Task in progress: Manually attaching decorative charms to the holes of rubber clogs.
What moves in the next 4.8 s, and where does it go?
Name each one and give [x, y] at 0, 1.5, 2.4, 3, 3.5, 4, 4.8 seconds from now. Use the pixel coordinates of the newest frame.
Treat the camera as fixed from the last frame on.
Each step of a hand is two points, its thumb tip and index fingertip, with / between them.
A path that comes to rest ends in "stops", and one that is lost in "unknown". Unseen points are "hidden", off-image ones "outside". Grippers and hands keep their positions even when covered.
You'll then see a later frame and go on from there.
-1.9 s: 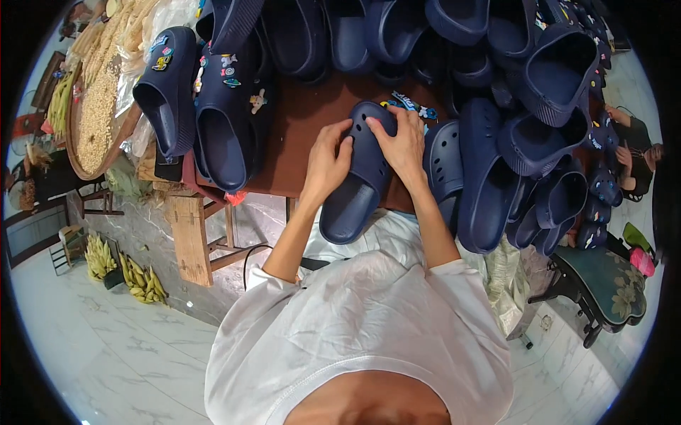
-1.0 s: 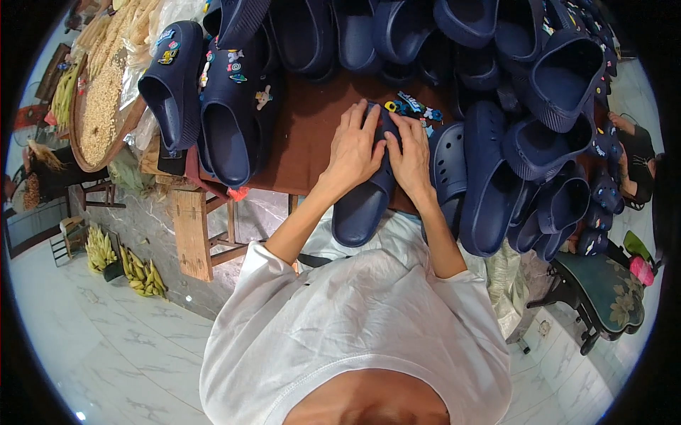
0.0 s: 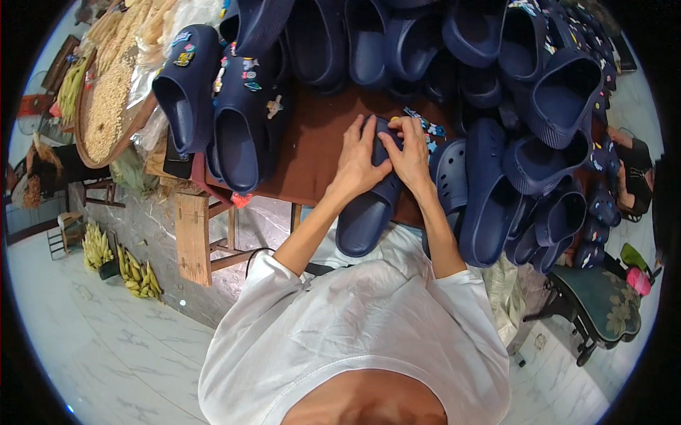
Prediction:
navy rubber clog: [370, 191] [370, 190] [368, 192] [370, 188] [365, 185] [375, 150] [543, 76]
left hand: [390, 161]/[373, 116] [390, 168]/[370, 117] [390, 138]/[391, 126] [368, 155]/[361, 134] [346, 183]/[344, 153] [344, 156]/[346, 123] [289, 86]/[280, 59]
right hand: [383, 136]/[393, 128] [397, 124]/[397, 123] [401, 141]/[400, 126] [447, 123]/[433, 118] [401, 191]/[408, 176] [363, 236]/[381, 200] [529, 154]/[517, 132]

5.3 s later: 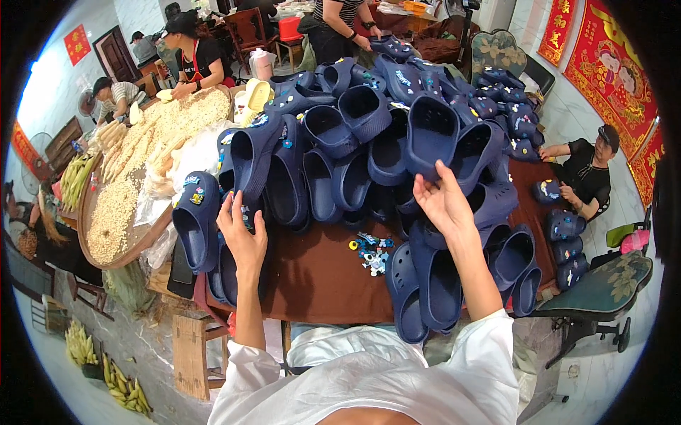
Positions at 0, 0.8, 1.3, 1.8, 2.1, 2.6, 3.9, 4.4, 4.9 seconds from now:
navy rubber clog: [253, 154] [256, 153] [264, 172] [327, 276] [321, 287] [324, 289] [333, 291] stops
round yellow ring charm: hidden hidden [249, 130] [319, 240] [304, 258] [319, 255] stops
left hand: [256, 213]/[238, 193] [262, 193]/[246, 172] [279, 238]/[263, 220] [329, 341]/[325, 324] [335, 351]/[333, 331] [310, 276]/[305, 264] [330, 267]/[310, 256] [316, 261]/[310, 257] [358, 249]/[354, 248]
right hand: [437, 162]/[429, 167] [420, 174]/[418, 176] [411, 224]/[406, 209] [329, 312]/[349, 282] [335, 316]/[345, 290] [347, 305]/[353, 291] [349, 273]/[358, 272] [345, 271]/[357, 265] [353, 276]/[354, 274]

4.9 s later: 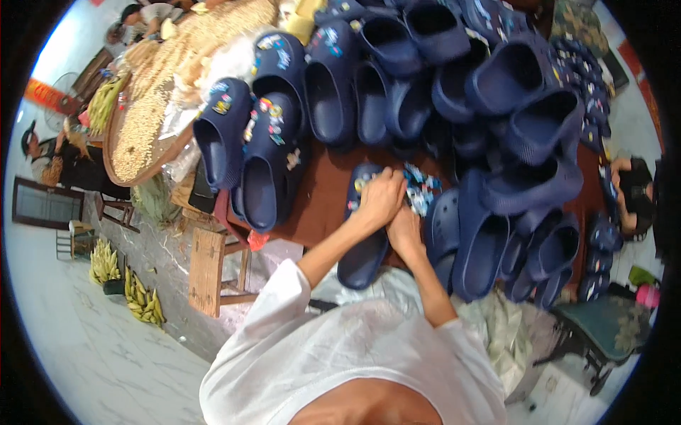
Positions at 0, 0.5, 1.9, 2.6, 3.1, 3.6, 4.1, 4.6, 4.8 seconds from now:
left hand: [403, 183]/[398, 181] [418, 187]/[414, 184] [360, 197]/[344, 191] [351, 190]/[345, 190] [360, 203]/[345, 201] [354, 197]/[348, 194] [354, 227]/[347, 199] [345, 225]/[347, 204] [344, 223]/[345, 203]
right hand: [391, 212]/[392, 209] [385, 210]/[396, 202] [430, 188]/[420, 184] [384, 226]/[387, 208] [389, 223]/[388, 209] [389, 223]/[387, 207] [382, 213]/[388, 205] [350, 201]/[372, 197] [354, 197]/[362, 193]

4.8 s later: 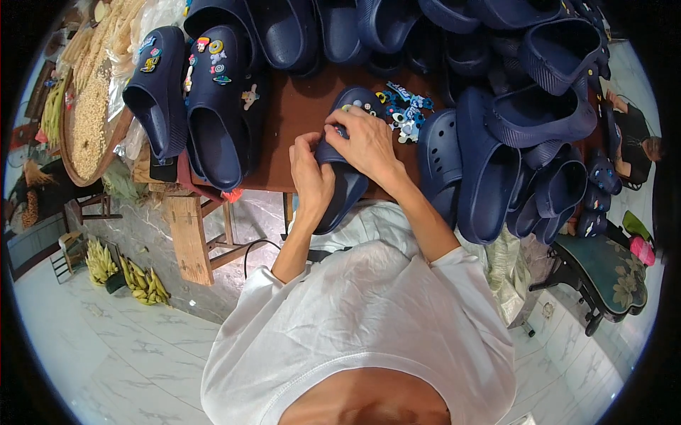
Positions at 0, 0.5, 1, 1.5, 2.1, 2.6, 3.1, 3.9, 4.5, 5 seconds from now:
navy rubber clog: [345, 159] [341, 162] [337, 156] [333, 158] [335, 160] [335, 160] [337, 158] [335, 156] [331, 158] [328, 152]
left hand: [320, 162]/[318, 139] [320, 159]/[320, 139] [314, 156]/[310, 139] [332, 122]/[315, 99] [343, 106]/[329, 96] [335, 102]/[330, 97] [335, 103]/[329, 93] [317, 146]/[318, 141] [347, 130]/[354, 123] [340, 141]/[348, 127]
right hand: [328, 130]/[336, 123] [331, 132]/[344, 130] [386, 101]/[391, 104] [364, 108]/[381, 91] [353, 112]/[356, 94] [349, 108]/[360, 103] [372, 107]/[373, 103] [414, 106]/[406, 100] [355, 119]/[377, 114] [360, 115]/[380, 108]

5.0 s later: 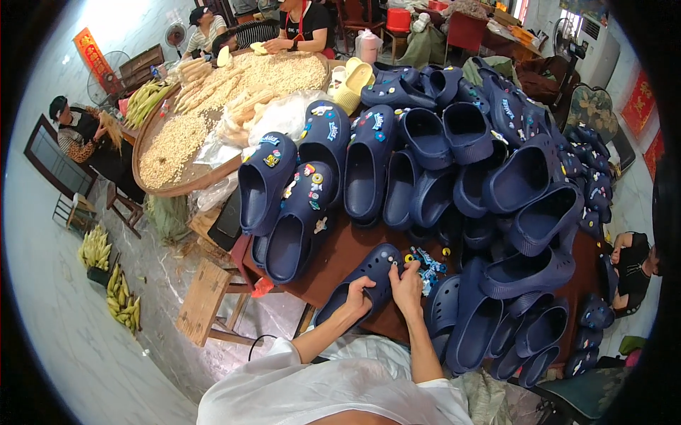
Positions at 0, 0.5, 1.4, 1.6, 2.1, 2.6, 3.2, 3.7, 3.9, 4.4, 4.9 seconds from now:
left hand: [371, 282]/[380, 274] [370, 280]/[379, 273] [383, 260]/[383, 244] [388, 261]/[389, 242] [388, 256]/[387, 243] [388, 255]/[389, 243] [388, 255]/[388, 244] [377, 261]/[376, 245] [372, 260]/[376, 246] unknown
right hand: [392, 267]/[408, 265] [399, 271]/[405, 267] [432, 260]/[427, 256] [403, 261]/[409, 254] [386, 265]/[401, 249] [390, 261]/[400, 248] [391, 261]/[398, 249] [385, 260]/[387, 249] [382, 257]/[387, 252] [383, 251]/[390, 251] [385, 257]/[387, 254]

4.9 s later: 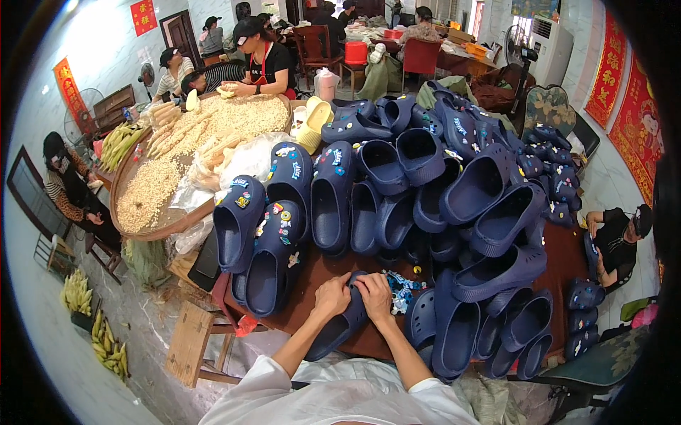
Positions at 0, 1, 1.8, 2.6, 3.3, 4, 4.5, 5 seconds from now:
right hand: [359, 282]/[360, 279] [366, 281]/[373, 271] [369, 283]/[371, 273] [364, 283]/[375, 277] [378, 282]/[379, 277] [360, 314]/[370, 299] [352, 329]/[367, 308] [391, 275]/[412, 264]

